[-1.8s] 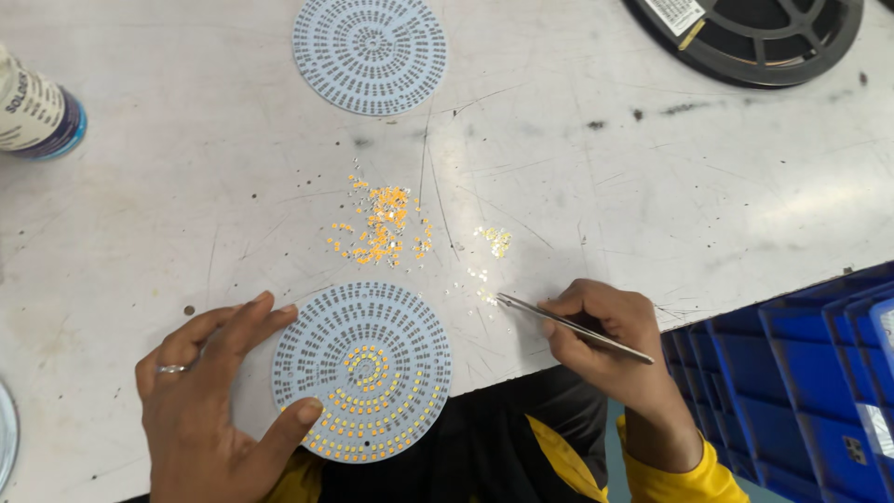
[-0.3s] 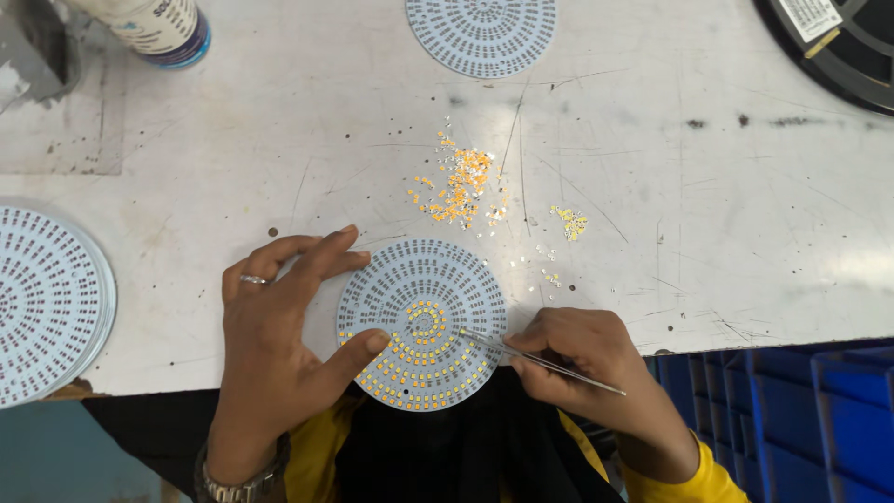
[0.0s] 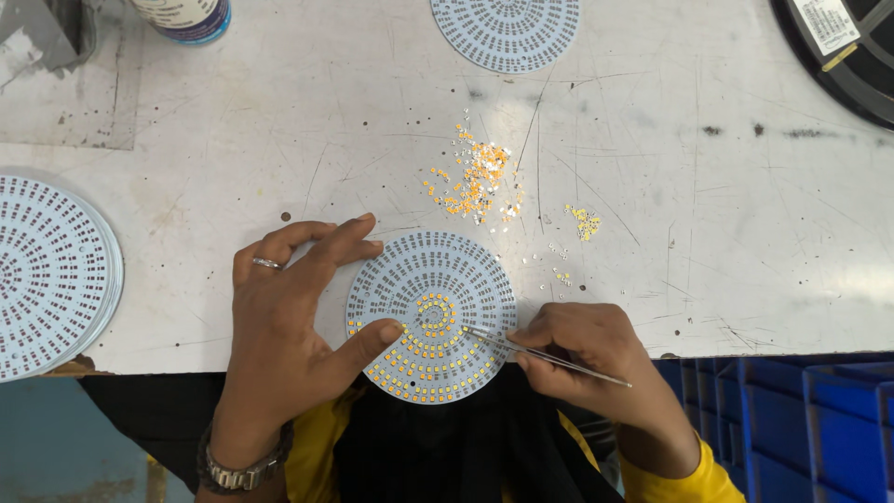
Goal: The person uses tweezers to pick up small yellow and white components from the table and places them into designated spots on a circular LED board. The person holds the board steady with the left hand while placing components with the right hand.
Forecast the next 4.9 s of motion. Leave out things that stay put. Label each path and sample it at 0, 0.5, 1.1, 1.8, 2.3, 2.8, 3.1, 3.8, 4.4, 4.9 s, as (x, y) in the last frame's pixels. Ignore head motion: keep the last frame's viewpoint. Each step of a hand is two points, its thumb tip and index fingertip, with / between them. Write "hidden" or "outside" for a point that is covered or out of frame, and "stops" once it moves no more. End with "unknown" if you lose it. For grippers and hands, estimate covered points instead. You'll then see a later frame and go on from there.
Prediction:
metal tweezers: (548, 358) (617, 340) (627, 343) (547, 341) (591, 348) (623, 330) (618, 328) (568, 339) (564, 331) (606, 371)
round LED board partly filled with yellow chips: (432, 317) (425, 327) (420, 332) (433, 315) (433, 315) (427, 326) (425, 325) (430, 316) (433, 318) (438, 321)
left hand: (407, 326)/(361, 220) (382, 337)/(347, 235) (374, 345)/(335, 245) (413, 324)/(370, 213) (412, 322)/(369, 211) (386, 334)/(348, 228) (382, 335)/(344, 230) (408, 320)/(369, 211) (417, 320)/(377, 215) (380, 285)/(329, 209)
right hand: (518, 363)/(517, 344) (584, 337)/(584, 325) (597, 334)/(602, 323) (524, 346)/(522, 334) (549, 343)/(546, 327) (595, 325)/(600, 317) (589, 322)/(594, 314) (542, 341)/(542, 327) (537, 332)/(538, 315) (595, 372)/(582, 361)

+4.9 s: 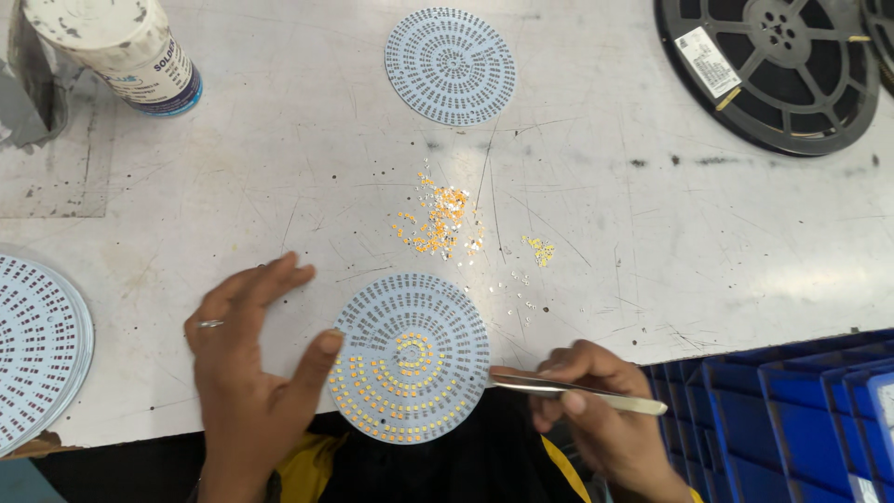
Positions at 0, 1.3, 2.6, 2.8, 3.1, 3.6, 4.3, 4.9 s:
metal tweezers: (576, 393) (535, 337) (529, 363) (526, 366) (549, 367) (503, 365) (529, 371) (526, 399)
round LED board partly filled with yellow chips: (408, 358) (349, 341) (349, 341) (349, 341) (349, 341) (349, 341) (365, 325) (391, 344)
left hand: (347, 331)/(290, 260) outside/(485, 477) (416, 474)/(431, 423) (422, 467)/(436, 412) (393, 497)/(409, 429) (345, 502)/(350, 410) (287, 314)/(257, 237) (315, 398)/(272, 321)
right hand: (565, 395)/(552, 386) (513, 334)/(515, 322) (505, 357)/(511, 342) (503, 364)/(507, 348) (521, 359)/(522, 346) (476, 366)/(481, 349) (503, 363)/(504, 356) (496, 385)/(501, 374)

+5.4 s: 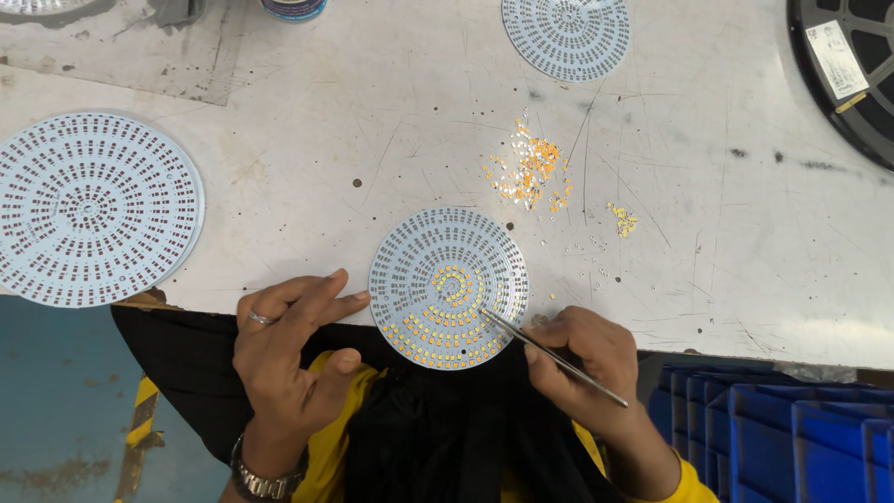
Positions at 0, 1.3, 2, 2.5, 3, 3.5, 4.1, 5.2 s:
metal tweezers: (555, 358) (591, 299) (586, 308) (581, 306) (547, 420) (540, 432) (589, 426) (583, 302)
round LED board partly filled with yellow chips: (448, 288) (426, 326) (422, 335) (426, 325) (434, 311) (440, 312) (441, 310) (405, 323)
left hand: (361, 343)/(334, 271) (367, 298)/(333, 245) (363, 310)/(327, 256) (365, 287)/(326, 233) (392, 276)/(344, 216) (391, 296)/(349, 238) (391, 293)/(349, 235) (347, 330)/(306, 261)
right hand: (525, 346)/(532, 334) (570, 289)/(579, 274) (562, 299)/(572, 282) (562, 299)/(568, 279) (521, 403)/(535, 396) (515, 412)/(529, 406) (556, 412)/(562, 398) (561, 291)/(572, 278)

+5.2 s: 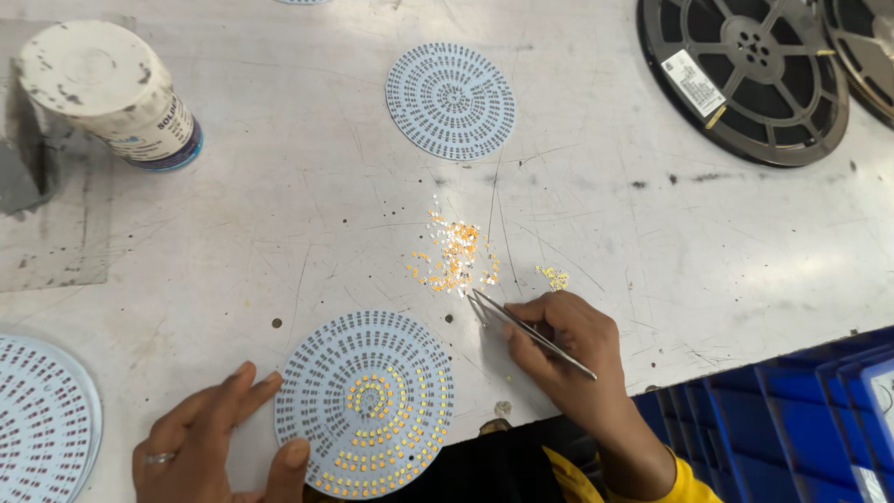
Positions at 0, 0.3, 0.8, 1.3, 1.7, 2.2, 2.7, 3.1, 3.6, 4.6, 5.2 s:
metal tweezers: (532, 334) (526, 364) (521, 372) (514, 359) (523, 351) (517, 349) (556, 435) (537, 442) (552, 333) (541, 335) (548, 343)
round LED board partly filled with yellow chips: (365, 404) (362, 419) (361, 422) (359, 420) (361, 416) (363, 414) (366, 396) (366, 394) (357, 409) (358, 411) (361, 404)
left hand: (303, 432)/(241, 371) (298, 457)/(242, 404) (301, 462)/(243, 412) (310, 460)/(246, 405) (314, 452)/(249, 399) (319, 449)/(251, 393) (327, 409)/(262, 375) (330, 405)/(264, 372) (313, 442)/(254, 394) (316, 447)/(257, 399) (326, 425)/(259, 380)
right hand: (508, 329)/(516, 314) (497, 361)/(504, 342) (494, 373)/(498, 347) (486, 364)/(491, 337) (498, 349)/(502, 324) (493, 350)/(497, 329) (523, 432)/(531, 417) (504, 441)/(513, 426) (528, 325)/(535, 312) (517, 331)/(523, 313) (524, 342)/(529, 328)

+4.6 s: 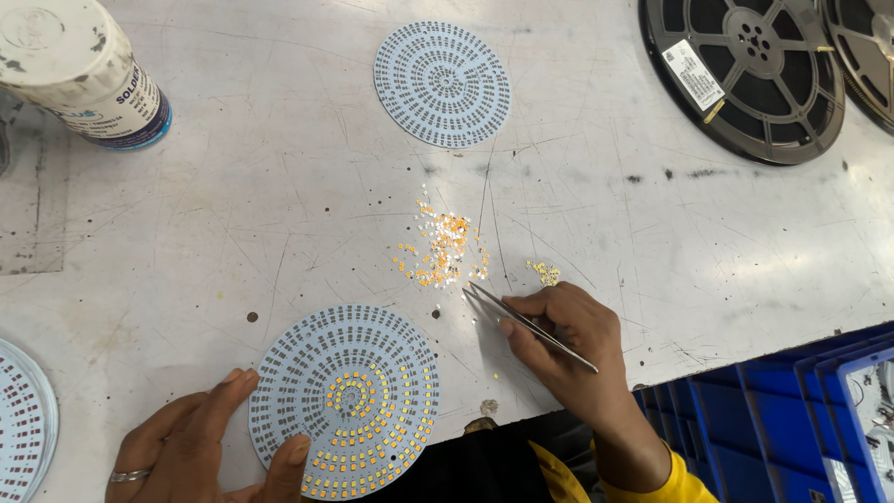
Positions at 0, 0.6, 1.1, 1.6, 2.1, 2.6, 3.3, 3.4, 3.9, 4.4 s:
metal tweezers: (531, 327) (538, 336) (527, 425) (611, 395) (563, 348) (562, 299) (676, 244) (645, 231) (553, 259) (586, 277)
round LED board partly filled with yellow chips: (344, 401) (346, 395) (351, 386) (340, 389) (340, 382) (347, 379) (339, 377) (335, 376) (314, 375) (342, 376)
small pile of pale yellow LED chips: (546, 272) (546, 272) (546, 272) (546, 272) (546, 272) (546, 272) (546, 272) (546, 272) (560, 290) hidden
left hand: (300, 437)/(239, 388) (310, 417)/(239, 371) (313, 396)/(244, 364) (298, 413)/(236, 363) (295, 396)/(239, 359) (304, 405)/(245, 364) (297, 398)/(236, 356) (296, 396)/(237, 355) (268, 400)/(211, 364) (297, 418)/(241, 364)
right hand: (507, 323)/(513, 305) (514, 334)/(519, 320) (497, 427)/(502, 407) (615, 394)/(589, 388) (550, 347)/(519, 331) (573, 295)/(539, 273) (684, 234)/(655, 210) (635, 218)/(604, 203) (546, 248)/(521, 278) (587, 266)/(545, 269)

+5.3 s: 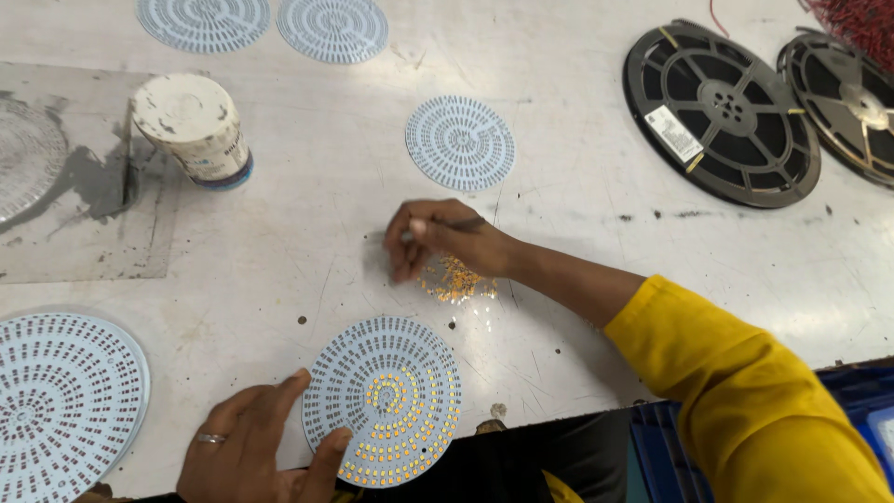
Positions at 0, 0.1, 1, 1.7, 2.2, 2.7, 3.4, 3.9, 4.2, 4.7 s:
metal tweezers: (436, 231) (446, 260) (617, 328) (605, 417) (604, 420) (607, 433) (585, 421) (672, 338) (694, 345) (635, 384)
round LED board partly filled with yellow chips: (381, 401) (381, 404) (386, 413) (390, 423) (391, 448) (391, 448) (395, 441) (369, 453) (362, 451) (396, 438)
pile of orange and white LED chips: (453, 277) (459, 292) (500, 335) (500, 335) (500, 335) (500, 335) (495, 352) (490, 357) stops
left hand: (343, 435)/(322, 402) (339, 437)/(296, 387) (330, 413)/(296, 345) (368, 400)/(334, 323) (364, 438)/(334, 351) (367, 448)/(337, 353) (376, 445)/(343, 344) (329, 457)/(310, 352) (319, 466)/(307, 348) (379, 440)/(349, 337)
right hand: (415, 220)/(396, 248) (433, 256)/(417, 288) (645, 316)/(580, 306) (575, 419)/(552, 393) (570, 411)/(578, 400) (573, 437)/(567, 409) (547, 409)/(548, 390) (694, 338)/(672, 348) (717, 355)/(693, 363) (628, 386)/(610, 388)

